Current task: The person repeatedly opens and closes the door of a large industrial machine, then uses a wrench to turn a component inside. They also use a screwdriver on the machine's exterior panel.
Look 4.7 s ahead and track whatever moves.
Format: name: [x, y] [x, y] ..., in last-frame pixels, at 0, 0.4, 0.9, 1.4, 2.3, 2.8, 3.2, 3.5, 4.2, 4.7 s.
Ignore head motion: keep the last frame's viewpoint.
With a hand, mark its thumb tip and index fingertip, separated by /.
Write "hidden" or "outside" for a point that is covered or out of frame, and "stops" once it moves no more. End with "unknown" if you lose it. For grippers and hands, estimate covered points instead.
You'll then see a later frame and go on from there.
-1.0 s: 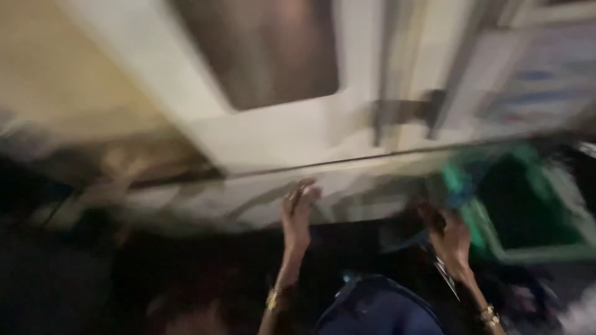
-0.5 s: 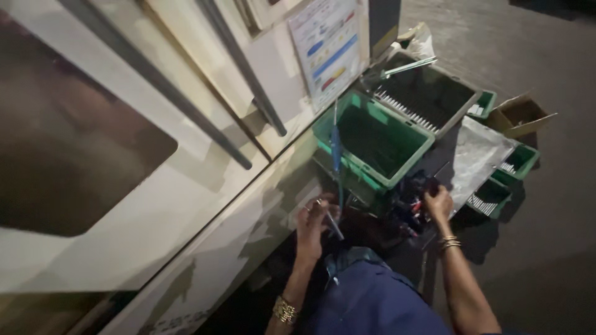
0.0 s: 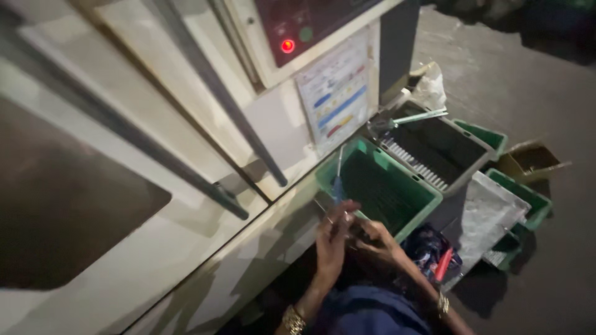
white sliding machine door with window and bar handle: [93, 195] [93, 195] [110, 192] [43, 203] outside outside outside outside outside outside
short silver metal rod: [346, 221] [424, 154] hidden hidden hidden hidden hidden hidden hidden hidden
left hand: [348, 216]/[349, 203] [207, 171]/[161, 180] [158, 159]/[117, 170] [127, 178]/[99, 188] [16, 256]/[20, 261] outside outside outside outside outside
right hand: [360, 242]/[361, 221] [418, 147]/[423, 151] [390, 139]/[410, 136] [412, 137]/[437, 128] [145, 174]/[146, 182] [68, 140]/[76, 146] [78, 140]/[78, 138] [86, 141]/[89, 139] [81, 141]/[83, 143] [79, 140]/[81, 141]

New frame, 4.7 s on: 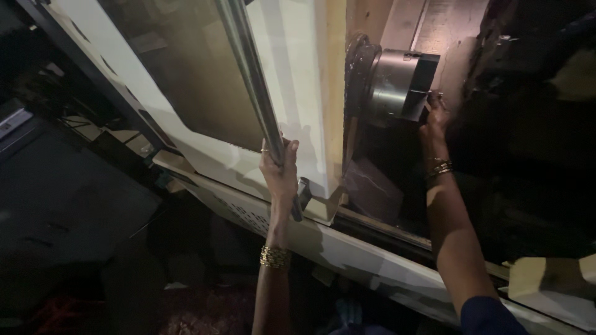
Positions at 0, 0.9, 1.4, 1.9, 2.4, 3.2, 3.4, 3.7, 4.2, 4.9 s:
white sliding machine door with window and bar handle: [219, 88] [212, 78] [210, 78] [210, 75] [208, 77] [211, 70] [210, 68] [209, 62] stops
short silver metal rod: [432, 93] [438, 93] [447, 94] stops
left hand: [295, 142]/[285, 136] [294, 143]/[288, 143] [293, 145]/[288, 144] [291, 148]/[280, 138] [288, 144]/[280, 139] [286, 142]/[283, 141] [288, 142]/[281, 138] [288, 145]/[278, 136] [293, 148]/[285, 140] [295, 155]/[290, 150]
right hand: [436, 78]/[431, 79] [442, 82]/[439, 85] [448, 81]/[447, 82] [447, 83]/[444, 90] [446, 82]/[443, 87] [446, 78]/[442, 85] [446, 81]/[441, 87] [446, 79]/[442, 86] [445, 83]/[440, 90] [456, 81]/[448, 96]

